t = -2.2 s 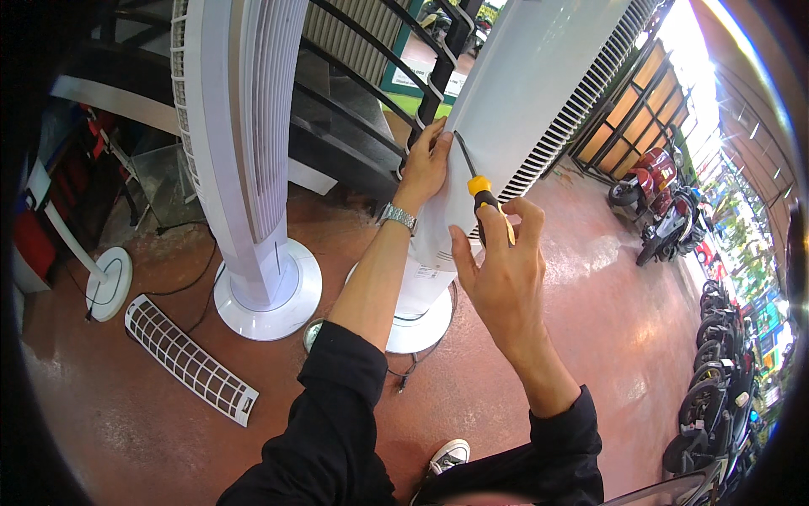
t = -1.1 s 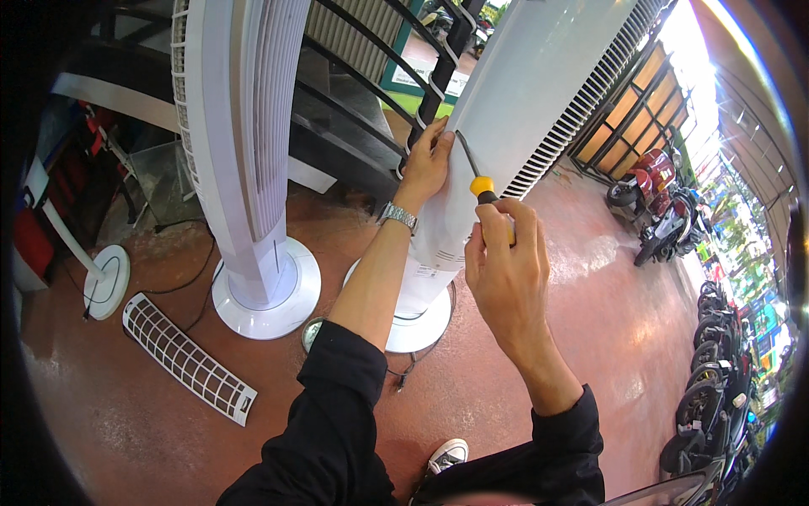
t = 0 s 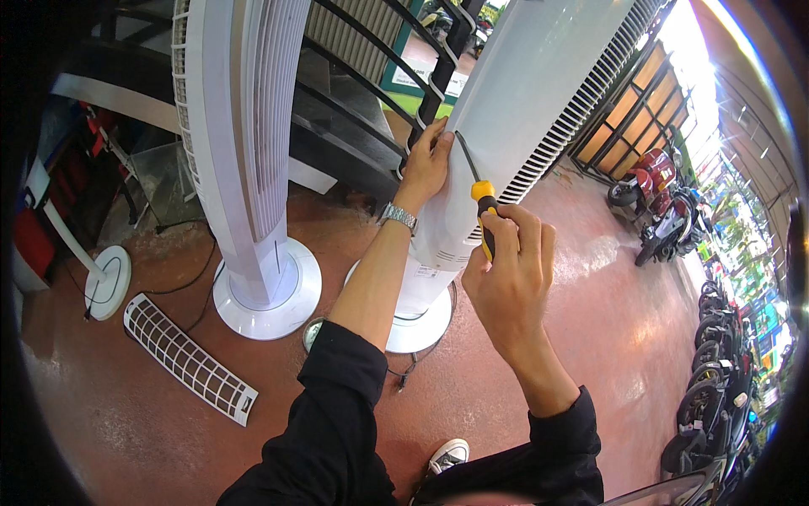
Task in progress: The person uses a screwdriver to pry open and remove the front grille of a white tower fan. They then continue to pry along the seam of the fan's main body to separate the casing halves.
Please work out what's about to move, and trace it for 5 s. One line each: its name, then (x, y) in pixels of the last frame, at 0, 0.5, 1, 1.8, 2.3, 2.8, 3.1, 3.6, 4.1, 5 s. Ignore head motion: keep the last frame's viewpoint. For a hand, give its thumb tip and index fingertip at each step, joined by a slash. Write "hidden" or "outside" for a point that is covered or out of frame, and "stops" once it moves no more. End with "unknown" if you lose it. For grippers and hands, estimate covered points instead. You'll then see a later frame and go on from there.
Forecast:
yellow and black screwdriver: (484, 199) (483, 192) (482, 195) (488, 205) (486, 201) (486, 194) (484, 189) (483, 191) (485, 196) (490, 234)
right hand: (493, 244)/(488, 221) (484, 235)/(487, 211) (474, 234)/(481, 213) (485, 245)/(491, 232) (484, 238)/(487, 228) (483, 229)/(486, 211) (473, 221)/(499, 197) (482, 230)/(490, 211) (475, 235)/(493, 221) (479, 267)/(518, 254)

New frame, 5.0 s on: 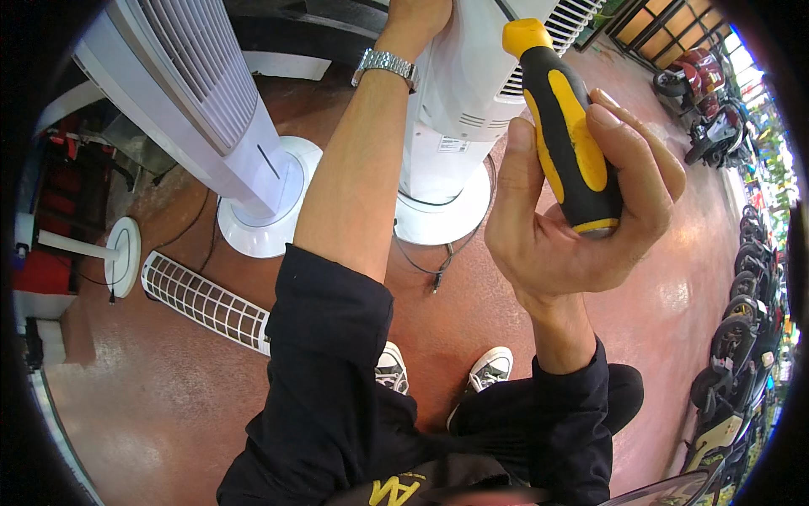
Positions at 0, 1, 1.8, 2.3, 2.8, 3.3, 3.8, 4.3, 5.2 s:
yellow and black screwdriver: (536, 61) (544, 61) (509, 15) (498, 2) outside (518, 3) (493, 11) (544, 51) (513, 9)
right hand: (522, 125)/(601, 96) (537, 119)/(632, 118) (505, 52)/(582, 33) (498, 38)/(561, 11) (510, 24)/(589, 8) (520, 37)/(555, 9) (510, 49)/(535, 13) (550, 104)/(632, 85) (511, 42)/(581, 28)

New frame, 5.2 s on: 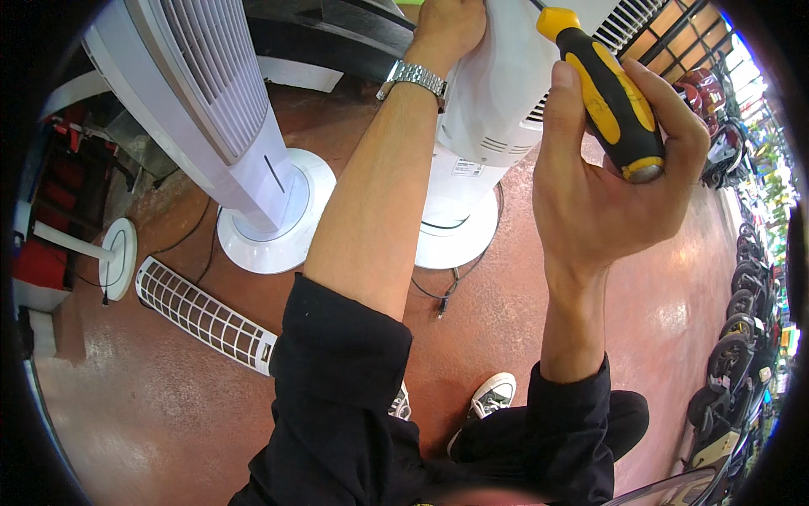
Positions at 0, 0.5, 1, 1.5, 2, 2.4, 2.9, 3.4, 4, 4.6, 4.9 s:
yellow and black screwdriver: (570, 39) (573, 29) (574, 30) (571, 28) (570, 38) (565, 38) (568, 37) (570, 33) (572, 42) (572, 34) (596, 56)
right hand: (564, 73)/(635, 68) (564, 57)/(625, 42) (552, 72)/(612, 52) (573, 71)/(625, 48) (555, 83)/(611, 57) (562, 78)/(602, 49) (562, 73)/(612, 47) (570, 78)/(610, 41) (555, 80)/(612, 52) (584, 72)/(614, 47) (596, 103)/(641, 81)

